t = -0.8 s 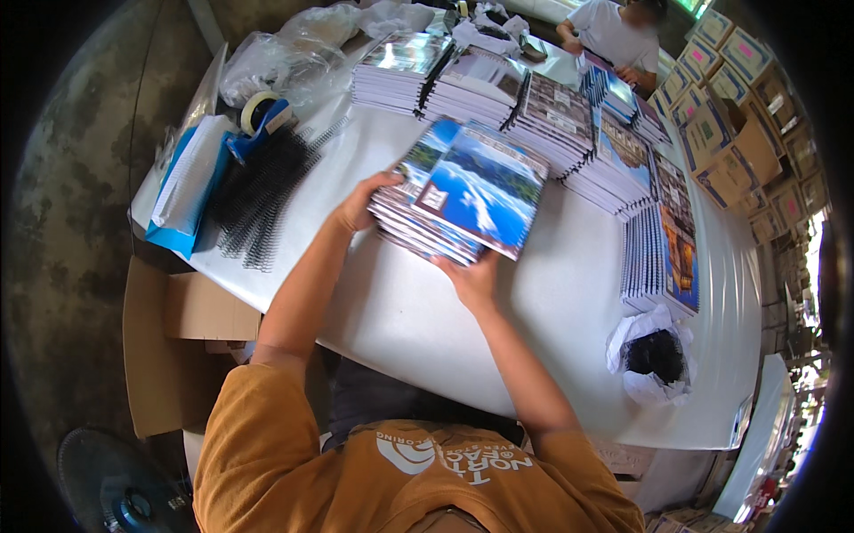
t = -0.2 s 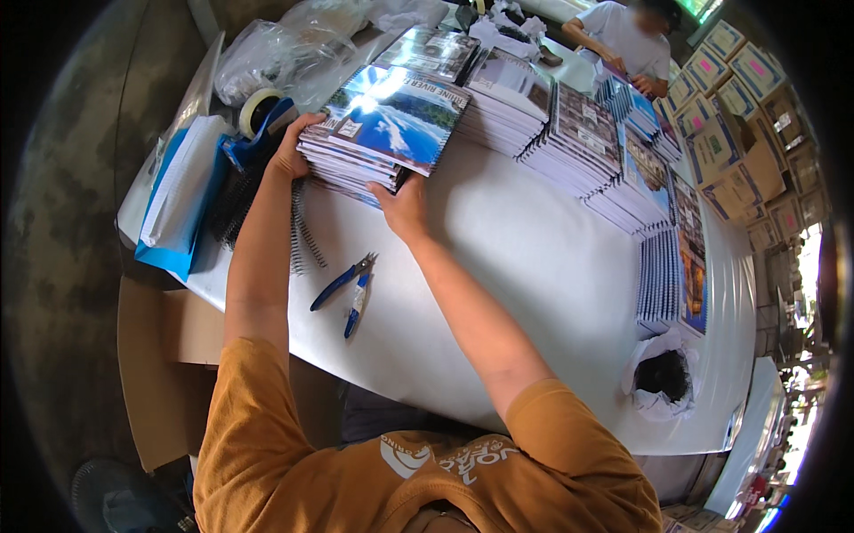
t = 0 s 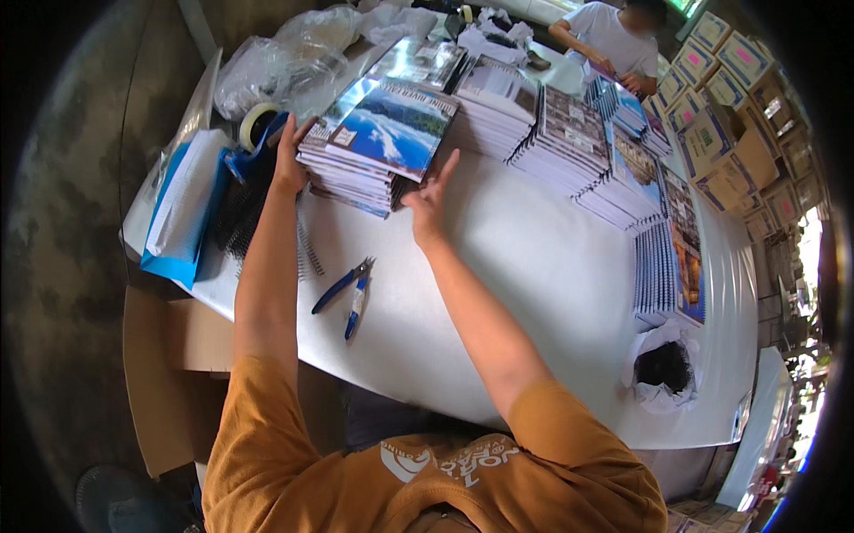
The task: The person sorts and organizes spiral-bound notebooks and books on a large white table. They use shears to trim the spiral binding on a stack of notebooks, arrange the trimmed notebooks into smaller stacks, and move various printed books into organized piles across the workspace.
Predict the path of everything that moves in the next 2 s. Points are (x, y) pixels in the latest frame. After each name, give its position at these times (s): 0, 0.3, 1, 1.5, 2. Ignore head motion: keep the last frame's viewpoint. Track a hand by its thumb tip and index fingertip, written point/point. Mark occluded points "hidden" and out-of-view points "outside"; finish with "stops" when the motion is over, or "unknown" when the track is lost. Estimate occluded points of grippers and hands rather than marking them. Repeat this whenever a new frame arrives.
left hand: (292, 116)/(320, 119) (295, 111)/(323, 110) (317, 161)/(305, 172) (375, 310)/(362, 277) (285, 239)/(275, 218)
right hand: (404, 181)/(440, 147) (391, 140)/(432, 116) (374, 205)/(416, 166) (403, 325)/(412, 279) (444, 391)/(447, 349)

